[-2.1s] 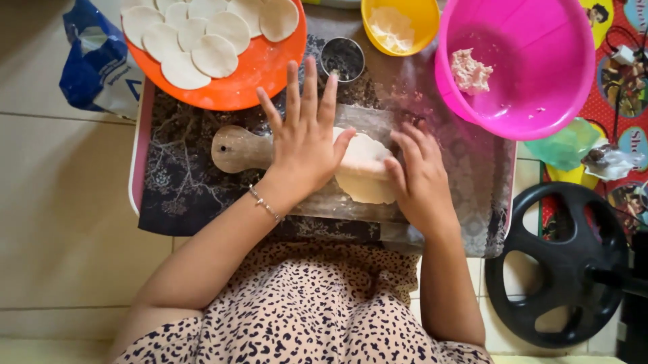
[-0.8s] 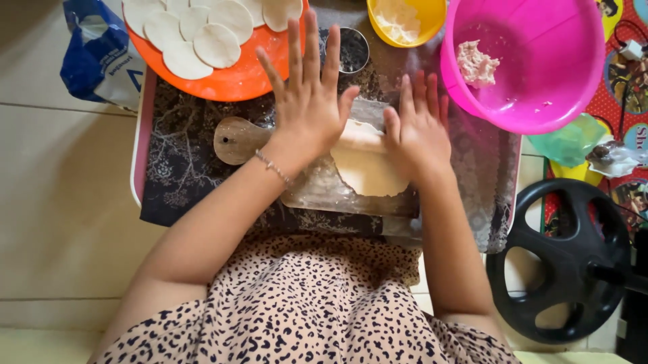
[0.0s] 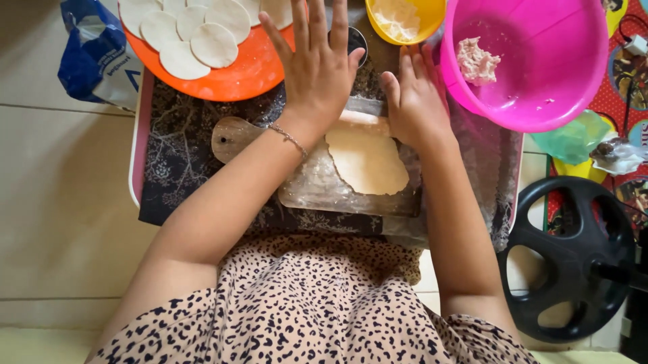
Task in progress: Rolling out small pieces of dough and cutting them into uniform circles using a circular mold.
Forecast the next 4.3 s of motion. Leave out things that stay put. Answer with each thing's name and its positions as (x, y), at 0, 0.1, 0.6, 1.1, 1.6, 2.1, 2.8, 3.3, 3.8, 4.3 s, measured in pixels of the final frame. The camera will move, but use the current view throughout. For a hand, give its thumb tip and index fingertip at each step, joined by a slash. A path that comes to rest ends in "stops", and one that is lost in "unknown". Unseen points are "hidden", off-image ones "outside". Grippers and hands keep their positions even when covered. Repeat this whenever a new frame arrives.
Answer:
wooden rolling pin: (358, 119) (358, 124) (362, 111) (351, 114) (445, 95) (466, 111) (479, 115) (374, 130) (368, 146) (371, 148)
flattened sheet of dough: (366, 157) (367, 157) (366, 152) (364, 154) (368, 147) (372, 152) (414, 158) (371, 125) (368, 132) (371, 134)
left hand: (362, 46)/outside (366, 56)/(343, 3) (371, 28)/outside (316, 91)/(308, 61) (341, 126)/(334, 100) (341, 116)/(349, 91) (410, 165)/(412, 157) (352, 59)/(357, 56) (364, 110)/(366, 55) (363, 121)/(358, 63)
right hand: (389, 74)/(407, 49) (385, 85)/(404, 60) (396, 62)/(404, 51) (382, 134)/(385, 92) (449, 133)/(459, 104) (462, 146)/(473, 122) (470, 152)/(482, 131) (404, 159)/(407, 131) (396, 123)/(409, 92) (397, 127)/(420, 94)

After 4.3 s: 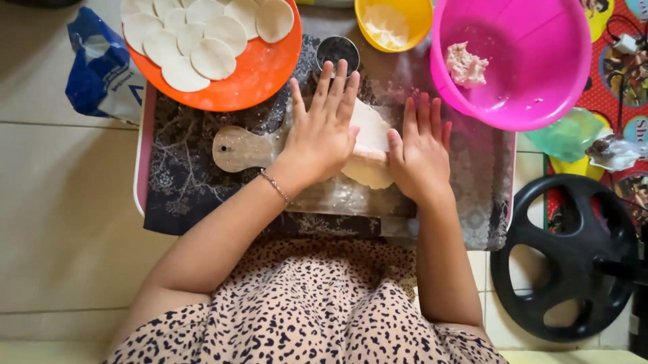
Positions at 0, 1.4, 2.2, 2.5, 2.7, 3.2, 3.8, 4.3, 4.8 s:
wooden rolling pin: (367, 155) (361, 174) (357, 199) (448, 180) (456, 184) (452, 183) (478, 176) (342, 162) (337, 164)
flattened sheet of dough: (367, 142) (361, 138) (363, 145) (365, 154) (365, 155) (367, 159) (364, 161) (334, 152) (331, 156)
left hand: (358, 128)/(352, 74) (352, 166)/(348, 119) (335, 181)/(329, 151) (368, 140)/(378, 100) (363, 131)/(362, 105) (368, 120)/(364, 122) (328, 142)/(336, 125) (293, 120)/(282, 106) (334, 141)/(318, 91)
right hand: (392, 134)/(413, 102) (382, 166)/(408, 128) (392, 212)/(396, 192) (466, 210)/(479, 193) (472, 217)/(487, 199) (468, 217)/(485, 197) (482, 208)/(507, 188) (380, 176)/(382, 154) (366, 144)/(367, 120)

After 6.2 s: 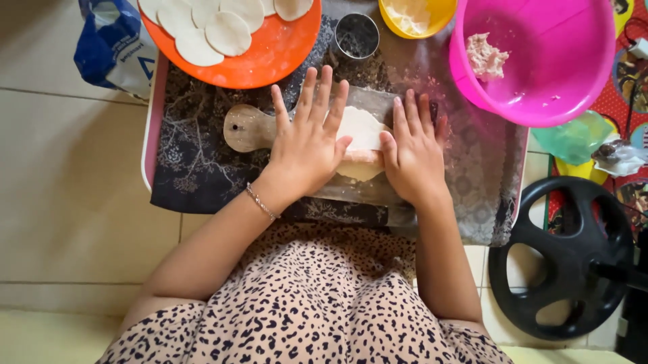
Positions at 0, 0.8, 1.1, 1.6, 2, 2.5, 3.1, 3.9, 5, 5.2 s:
wooden rolling pin: (356, 157) (350, 188) (349, 175) (471, 128) (481, 137) (490, 138) (485, 135) (360, 166) (352, 128) (353, 135)
flattened sheet of dough: (350, 143) (358, 148) (358, 148) (358, 148) (368, 146) (393, 166) (371, 151) (358, 141) stops
left hand: (350, 137)/(343, 81) (332, 200)/(328, 151) (328, 195)/(317, 147) (385, 148)/(405, 118) (396, 132)/(400, 130) (391, 150)/(387, 153) (376, 111)/(371, 103) (360, 180)/(333, 151) (338, 76)/(306, 24) (341, 99)/(308, 46)
right hand: (386, 134)/(400, 102) (371, 200)/(398, 160) (372, 197)/(387, 179) (475, 181)/(485, 168) (484, 185)/(492, 173) (489, 187)/(499, 176) (486, 185)/(497, 171) (391, 128)/(404, 114) (381, 80)/(401, 49) (381, 102)/(401, 64)

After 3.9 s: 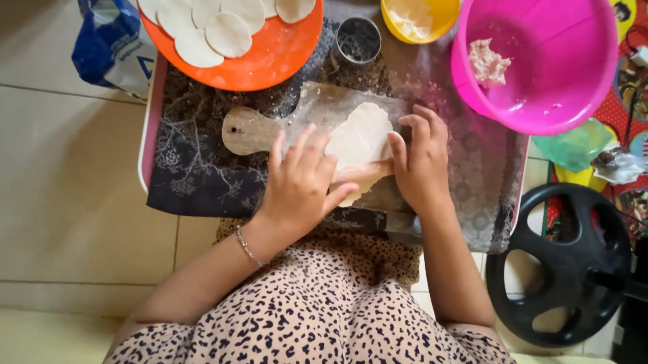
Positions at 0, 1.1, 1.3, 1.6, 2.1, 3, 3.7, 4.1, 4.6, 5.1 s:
wooden rolling pin: (359, 173) (352, 135) (352, 142) (355, 149) (354, 148) (354, 141) (455, 134) (501, 153) (509, 156) (535, 160)
flattened sheet of dough: (358, 148) (356, 152) (355, 152) (357, 153) (357, 151) (359, 149) (371, 150) (368, 163) (380, 161) (426, 117)
left hand: (360, 186)/(333, 158) (339, 83)/(309, 33) (342, 106)/(311, 54) (341, 119)/(315, 68) (343, 122)/(316, 69) (339, 103)/(321, 51) (369, 114)/(364, 77) (375, 113)/(374, 114) (406, 127)/(403, 124) (417, 99)/(422, 93)
right hand: (390, 136)/(403, 122) (381, 89)/(401, 59) (381, 110)/(401, 73) (383, 122)/(402, 86) (380, 125)/(401, 90) (363, 126)/(383, 85) (457, 165)/(473, 153) (495, 181)/(512, 172) (503, 185)/(517, 175) (520, 190)/(534, 178)

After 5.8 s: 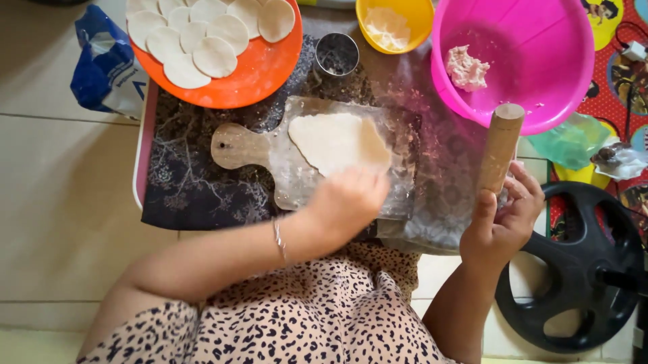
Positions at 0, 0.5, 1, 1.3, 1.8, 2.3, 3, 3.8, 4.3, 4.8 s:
wooden rolling pin: (498, 159) (342, 167) (345, 166) (348, 164) (352, 170) (358, 178) (358, 198) (347, 140) (343, 146) (343, 138)
left hand: (369, 183)/(369, 183) (333, 129)/(316, 93) (335, 127)/(317, 89) (344, 146)/(321, 98) (348, 156)/(325, 106) (354, 175)/(333, 121) (341, 223)/(340, 174) (325, 138)/(312, 86) (324, 149)/(306, 98) (329, 134)/(304, 80)
right hand: (485, 189)/(499, 177) (363, 177)/(369, 157) (371, 129)/(380, 101) (372, 131)/(378, 96) (377, 139)/(387, 103) (382, 153)/(398, 114) (382, 201)/(401, 159) (376, 138)/(393, 106) (371, 147)/(390, 110) (370, 125)/(392, 91)

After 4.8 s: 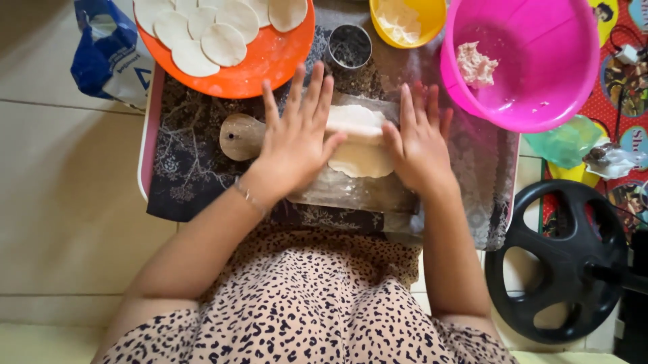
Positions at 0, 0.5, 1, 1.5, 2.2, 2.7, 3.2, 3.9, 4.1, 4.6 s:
wooden rolling pin: (356, 134) (347, 129) (432, 130) (464, 151) (453, 147) stops
round metal dough cutter: (350, 47) (350, 47) (350, 47) (359, 58) (339, 132) (340, 133) (339, 133) (332, 131) (333, 129) (328, 128)
left hand: (345, 130)/(323, 74) (352, 197)/(334, 139) (374, 191)/(353, 139) (345, 83)/(342, 73) (317, 156)/(322, 133) (318, 154)/(328, 108) (322, 146)/(330, 112) (319, 143)/(327, 114) (299, 112)/(297, 79) (234, 105)/(234, 92)
right hand: (386, 123)/(408, 88) (370, 146)/(378, 122) (440, 168)/(452, 149) (471, 180)/(485, 164) (354, 165)/(365, 123) (355, 164)/(363, 121) (348, 167)/(358, 117) (341, 154)/(349, 102) (328, 127)/(327, 85) (308, 108)/(318, 65)

